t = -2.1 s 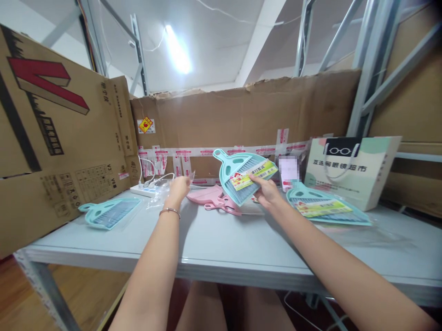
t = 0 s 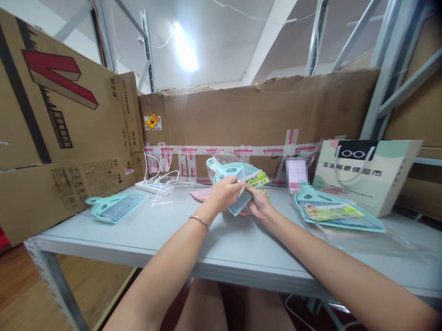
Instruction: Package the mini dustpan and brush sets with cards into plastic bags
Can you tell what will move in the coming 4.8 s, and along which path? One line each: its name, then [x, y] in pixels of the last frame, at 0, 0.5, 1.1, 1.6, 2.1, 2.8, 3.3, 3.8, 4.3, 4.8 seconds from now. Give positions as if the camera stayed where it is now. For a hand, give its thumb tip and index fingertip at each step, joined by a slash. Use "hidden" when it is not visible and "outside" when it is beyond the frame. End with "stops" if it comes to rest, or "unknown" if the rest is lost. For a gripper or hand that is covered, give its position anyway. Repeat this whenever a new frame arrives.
teal dustpan and brush set: [236, 180] [238, 178] [237, 180] [235, 181] [236, 183] [233, 180] [237, 179] [239, 180] [248, 183] [246, 183]
yellow-green label card: [254, 180] [256, 180] [251, 186] [244, 182] [240, 188] [234, 181] [239, 181] [252, 184] [251, 186] [243, 186]
clear plastic bag: [228, 167] [228, 166] [232, 174] [232, 175] [235, 176] [232, 177] [236, 180] [239, 183] [246, 189] [246, 188]
left hand: [240, 186]/[242, 191] [238, 178]/[222, 170] [237, 185]/[226, 173] [234, 188]/[222, 173] [233, 190]/[222, 173] [226, 180]/[222, 178] [227, 182]/[224, 182] [226, 196]/[220, 168] [244, 194]/[250, 192] [224, 188]/[229, 190]
right hand: [243, 182]/[246, 180] [246, 181]/[249, 178] [247, 184]/[251, 184] [252, 180]/[252, 181] [250, 183]/[253, 184] [249, 189]/[250, 182] [252, 187]/[252, 184] [255, 186]/[254, 181] [252, 185]/[255, 181] [253, 186]/[258, 182]

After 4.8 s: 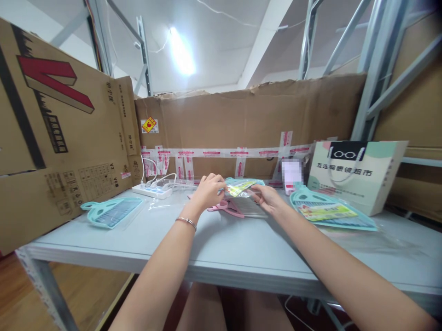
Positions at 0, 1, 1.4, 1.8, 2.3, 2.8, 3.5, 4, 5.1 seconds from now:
teal dustpan and brush set: [243, 185] [244, 184] [243, 184] [243, 184] [243, 184] [244, 178] [241, 177] [238, 172] [243, 165]
yellow-green label card: [240, 188] [235, 192] [235, 186] [237, 187] [232, 190] [238, 181] [255, 188] [256, 198] [244, 182]
clear plastic bag: [242, 189] [244, 190] [243, 188] [243, 188] [243, 188] [243, 182] [239, 179] [237, 175] [241, 169]
left hand: [221, 190]/[227, 192] [227, 200]/[229, 195] [220, 189]/[225, 189] [225, 197]/[228, 193] [229, 195]/[230, 188] [226, 189]/[228, 187] [236, 191]/[240, 191] [238, 195]/[243, 195] [229, 181]/[236, 178]
right hand: [250, 187]/[254, 183] [250, 187]/[255, 185] [250, 187]/[255, 185] [249, 188]/[254, 184] [247, 188]/[252, 185] [249, 184]/[257, 182] [251, 183]/[258, 182] [251, 179]/[258, 176] [255, 175]/[265, 174]

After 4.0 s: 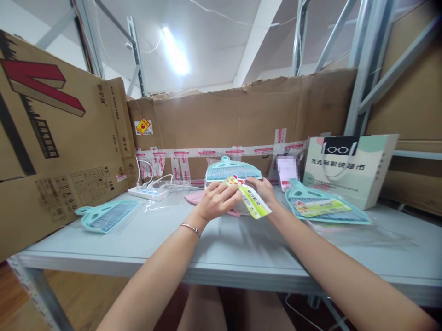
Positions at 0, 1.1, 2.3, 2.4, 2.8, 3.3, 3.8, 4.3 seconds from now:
teal dustpan and brush set: [232, 172] [237, 165] [222, 176] [217, 183] [216, 186] [218, 190] [216, 193] [226, 179]
yellow-green label card: [250, 198] [237, 182] [178, 178] [179, 177] [183, 174] [186, 174] [174, 168] [247, 183]
clear plastic bag: [231, 175] [234, 168] [219, 181] [217, 189] [216, 191] [219, 194] [216, 194] [221, 179]
left hand: [232, 195]/[237, 195] [223, 182]/[228, 178] [180, 174]/[180, 168] unknown
right hand: [245, 178]/[251, 176] [249, 175]/[258, 173] [238, 182]/[242, 179] [236, 184]/[238, 181] [234, 183]/[239, 178] [232, 187]/[232, 190] [230, 192]/[231, 190] [236, 189]/[240, 185]

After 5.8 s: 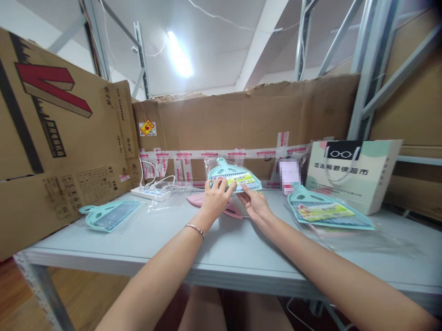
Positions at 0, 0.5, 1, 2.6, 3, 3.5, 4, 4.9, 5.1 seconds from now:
teal dustpan and brush set: [231, 176] [234, 179] [231, 182] [231, 179] [227, 180] [229, 175] [227, 180] [314, 199] [318, 201]
yellow-green label card: [240, 179] [238, 181] [233, 187] [233, 177] [229, 180] [230, 175] [229, 185] [319, 201] [321, 208]
clear plastic bag: [229, 176] [232, 178] [229, 180] [231, 181] [227, 184] [229, 178] [227, 181] [316, 203] [319, 207]
pink dustpan: [197, 199] [197, 199] [197, 199] [197, 199] [197, 199] [197, 199] [197, 199] [197, 199] [211, 195]
left hand: [228, 192]/[236, 183] [208, 171]/[201, 169] [224, 190]/[219, 182] [205, 171]/[206, 174] [212, 210]/[216, 177] [217, 185]/[212, 183] [222, 192]/[206, 171] [202, 196]/[205, 190] [213, 209]/[219, 205]
right hand: [240, 184]/[245, 183] [244, 186]/[249, 185] [248, 182]/[247, 185] [250, 185]/[254, 190] [248, 182]/[252, 188] [238, 191]/[247, 168] [240, 188]/[244, 173] [345, 194]/[338, 193] [339, 205]/[336, 196]

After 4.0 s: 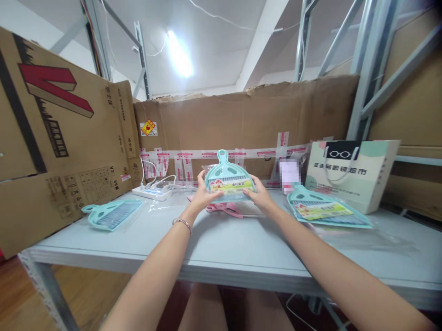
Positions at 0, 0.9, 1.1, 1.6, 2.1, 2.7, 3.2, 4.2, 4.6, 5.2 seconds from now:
teal dustpan and brush set: [228, 179] [314, 198] [318, 200] [312, 203] stops
yellow-green label card: [230, 185] [319, 200] [321, 207] [317, 208] stops
clear plastic bag: [228, 180] [315, 202] [319, 206] [314, 207] stops
pink dustpan: [211, 203] [211, 203] [215, 195] [194, 181] [218, 209] [205, 177] [205, 175] [200, 177] [190, 178] [222, 202]
pink brush with white bristles: [233, 210] [233, 210] [233, 210] [233, 210] [233, 210] [233, 208] [239, 216] [246, 217] [237, 211] [226, 199]
left hand: [223, 192]/[207, 171] [203, 195]/[206, 189] [213, 208]/[220, 204] [175, 174]/[175, 174] [205, 159]/[217, 167] [192, 168]/[190, 165] [193, 168]/[191, 163] [186, 172]/[187, 169] [181, 174]/[181, 170] [226, 186]/[227, 181]
right hand: [240, 187]/[244, 173] [344, 194]/[337, 193] [339, 204]/[335, 195] [326, 175]/[326, 164] [216, 200]/[215, 198] [223, 207]/[224, 199] [225, 217]/[223, 211] [237, 210]/[246, 209] [233, 200]/[239, 201] [227, 182]/[233, 182]

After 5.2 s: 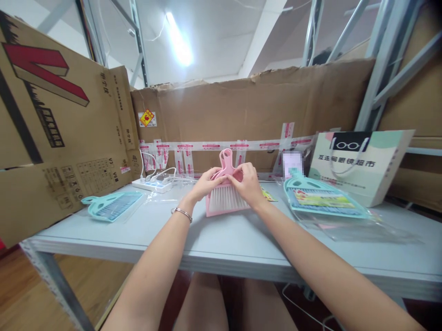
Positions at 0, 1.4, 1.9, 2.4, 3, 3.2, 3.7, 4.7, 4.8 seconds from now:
pink dustpan: [226, 190] [221, 190] [234, 193] [231, 193] [231, 194] [231, 195] [233, 202] [221, 191] [216, 187]
pink brush with white bristles: [227, 191] [221, 191] [234, 194] [231, 193] [231, 195] [231, 196] [233, 202] [221, 191] [216, 187]
yellow-green label card: [268, 196] [268, 196] hidden hidden hidden hidden hidden [251, 187] [256, 190]
left hand: [228, 177]/[228, 173] [219, 177]/[221, 173] [230, 179]/[233, 174] [230, 171]/[231, 177] [232, 171]/[229, 182] [232, 172]/[224, 185] [231, 173]/[220, 187] [217, 172]/[217, 175] [212, 169]/[211, 172]
right hand: [228, 174]/[234, 174] [252, 193]/[252, 194] [232, 167]/[229, 171] [229, 168]/[227, 173] [230, 169]/[229, 177] [229, 168]/[228, 177] [229, 170]/[231, 182] [252, 184]/[255, 180] [255, 193]/[260, 189]

